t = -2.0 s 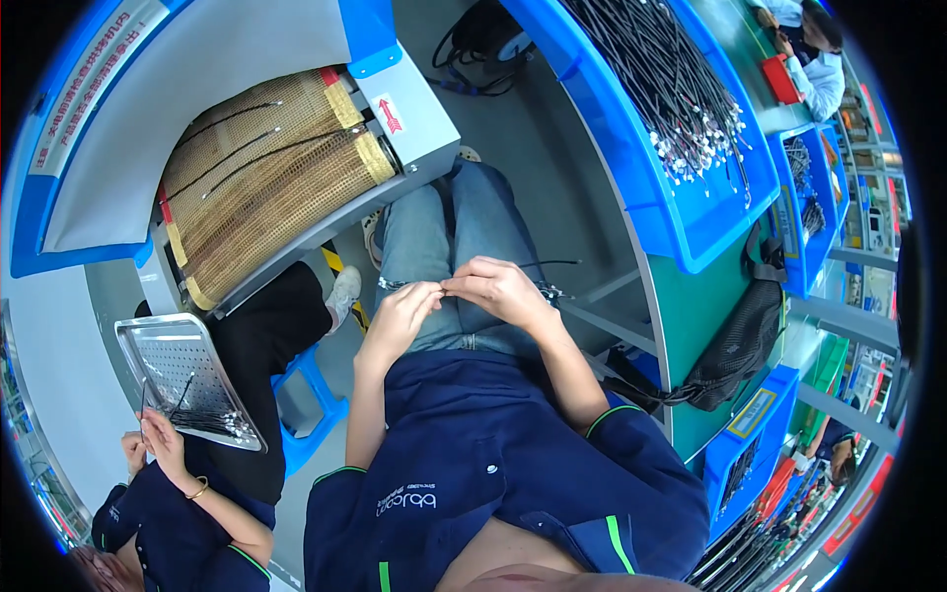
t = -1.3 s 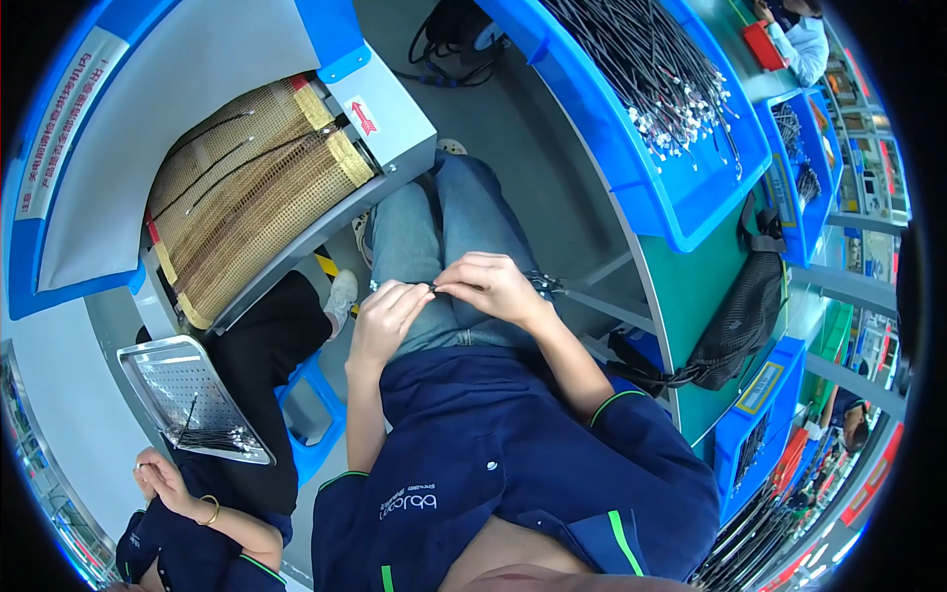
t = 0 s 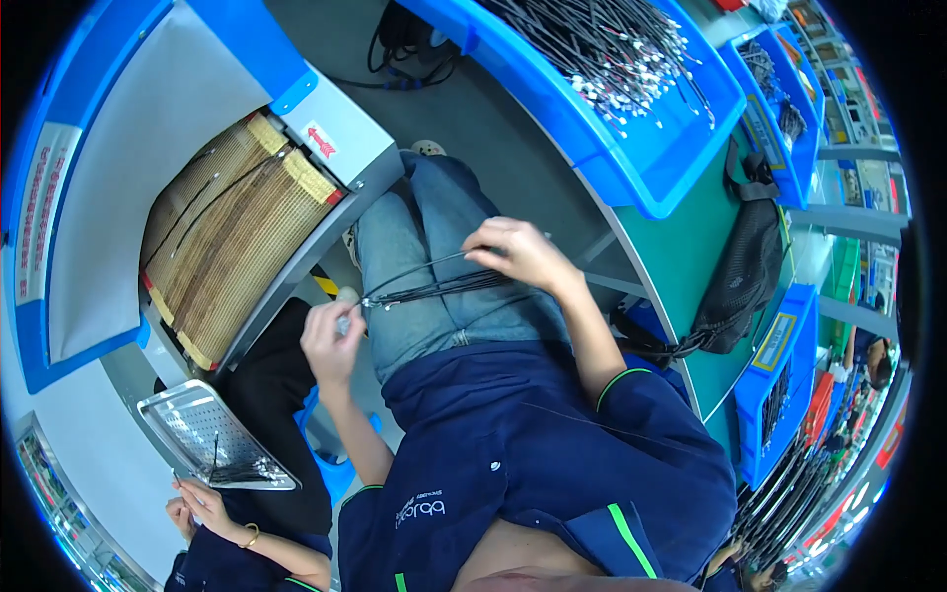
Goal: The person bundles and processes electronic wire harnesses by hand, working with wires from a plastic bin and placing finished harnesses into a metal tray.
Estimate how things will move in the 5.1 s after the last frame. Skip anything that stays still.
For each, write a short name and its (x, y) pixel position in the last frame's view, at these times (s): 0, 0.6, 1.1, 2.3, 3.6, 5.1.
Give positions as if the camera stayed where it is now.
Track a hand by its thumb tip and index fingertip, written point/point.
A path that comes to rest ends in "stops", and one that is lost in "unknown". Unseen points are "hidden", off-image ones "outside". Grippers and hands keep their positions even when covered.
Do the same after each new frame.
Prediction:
black wire with white connectors: (441, 260) (426, 263) (403, 272) (258, 203) stops
black wire with white connectors: hidden hidden hidden hidden (466, 274) (492, 269)
left hand: (353, 309)/(348, 305) (326, 321)/(322, 320) (313, 326)/(308, 324) (257, 288)/(249, 278) (411, 304)/(408, 299) (428, 294)/(424, 284)
right hand: (471, 256)/(469, 248) (510, 236)/(509, 227) (494, 249)/(496, 242) (446, 279)/(448, 267) (459, 283)/(457, 277) (444, 292)/(443, 282)

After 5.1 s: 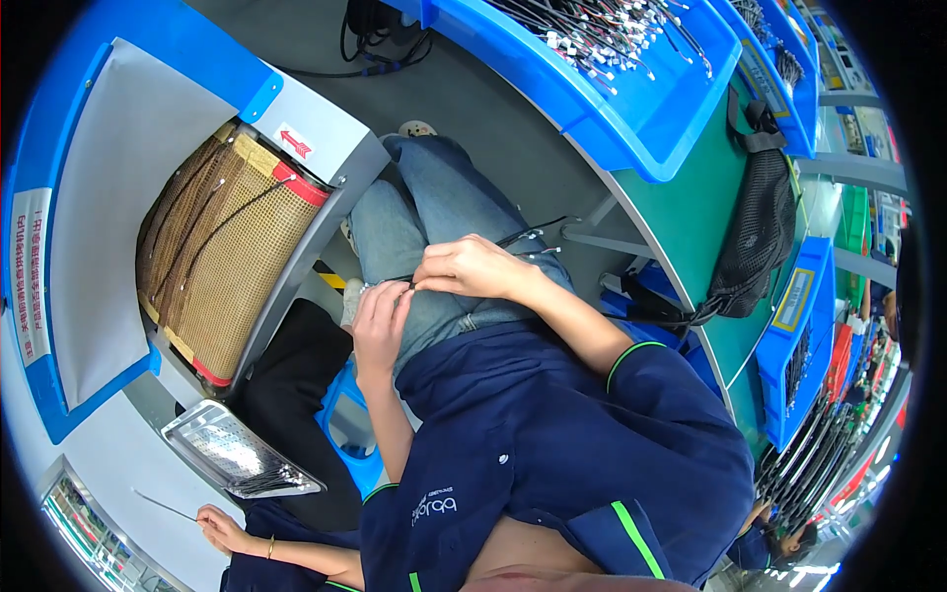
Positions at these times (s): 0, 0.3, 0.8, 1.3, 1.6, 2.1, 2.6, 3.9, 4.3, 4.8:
bundle of black wires: (451, 274) (451, 274) (451, 274) (451, 274) (451, 274) (451, 274) (451, 274) (451, 274) (451, 274) (433, 261)
black wire with white connectors: (476, 256) (474, 256) (438, 269) (409, 258) (407, 264) (397, 273) (398, 269) (229, 249) (223, 249) (216, 238)
left hand: (409, 292)/(402, 283) (407, 292)/(405, 283) (390, 291)/(387, 283) (327, 313)/(323, 308) (320, 322)/(314, 317) (300, 333)/(293, 328) (300, 339)/(294, 336) (140, 353)/(138, 354) (122, 361)/(115, 358) (224, 340)/(211, 322)
right hand: (423, 289)/(421, 278) (427, 291)/(424, 279) (442, 274)/(428, 265) (492, 218)/(489, 209) (491, 225)/(489, 218) (477, 238)/(469, 232) (486, 235)/(485, 224) (191, 267)/(182, 256) (232, 293)/(227, 277) (340, 337)/(342, 323)

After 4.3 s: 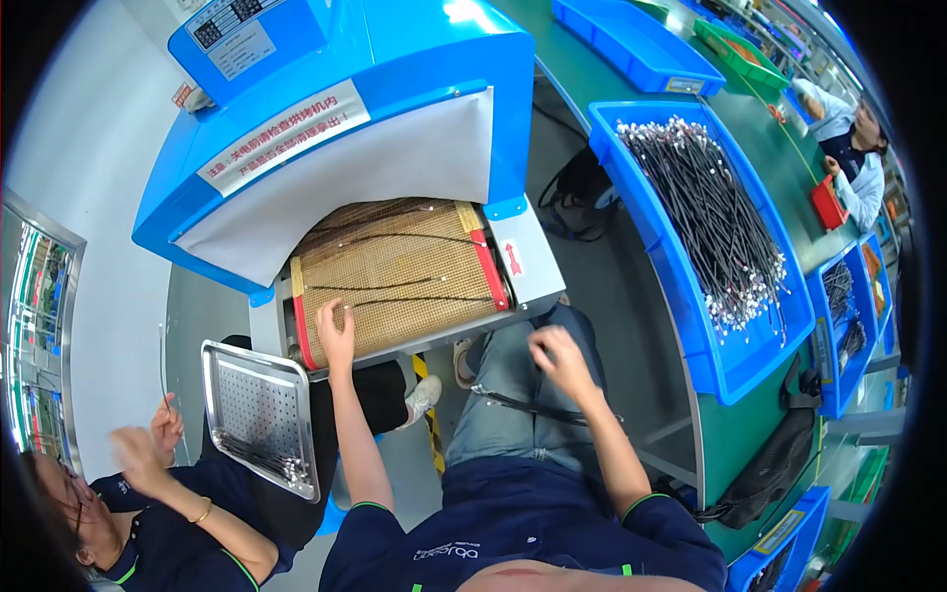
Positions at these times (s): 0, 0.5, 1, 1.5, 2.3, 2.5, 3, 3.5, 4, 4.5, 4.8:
bundle of black wires: (540, 410) (543, 410) (531, 398) (549, 409) (549, 409) (549, 409) (565, 434) (545, 467) (557, 499) (555, 491) (546, 463)
left hand: (349, 308)/(341, 300) (474, 369)/(475, 353) (461, 406)/(461, 400) (503, 419)/(502, 409) (582, 382)/(581, 355) (592, 389)/(591, 364) (605, 425)/(606, 416) (614, 483)/(627, 476) (622, 523)/(630, 512) (608, 530)/(615, 513) (597, 468)/(593, 457)
right hand: (530, 353)/(532, 343) (545, 412)/(550, 406) (541, 413)/(541, 405) (514, 421)/(512, 415) (595, 376)/(591, 368) (619, 378)/(618, 374) (630, 393)/(627, 388) (615, 451)/(607, 447) (614, 492)/(604, 495) (601, 502)/(600, 498) (603, 442)/(603, 441)

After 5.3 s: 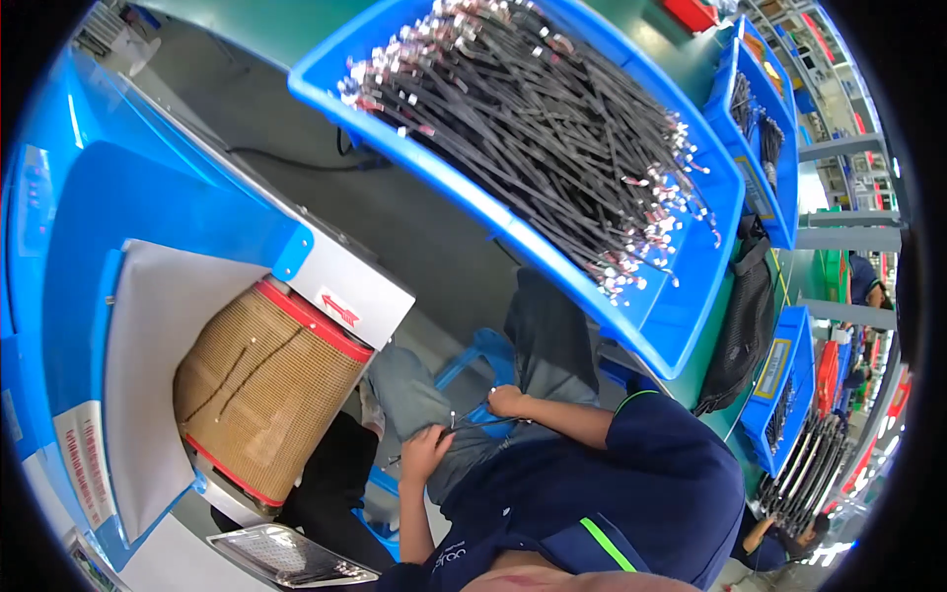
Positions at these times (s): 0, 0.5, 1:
bundle of black wires: (456, 426) (461, 451) (456, 452)
left hand: (453, 432)/(442, 428) (457, 460)/(450, 456) (441, 457)/(434, 451)
right hand: (485, 403)/(492, 398) (476, 443)/(480, 439) (479, 397)/(482, 396)

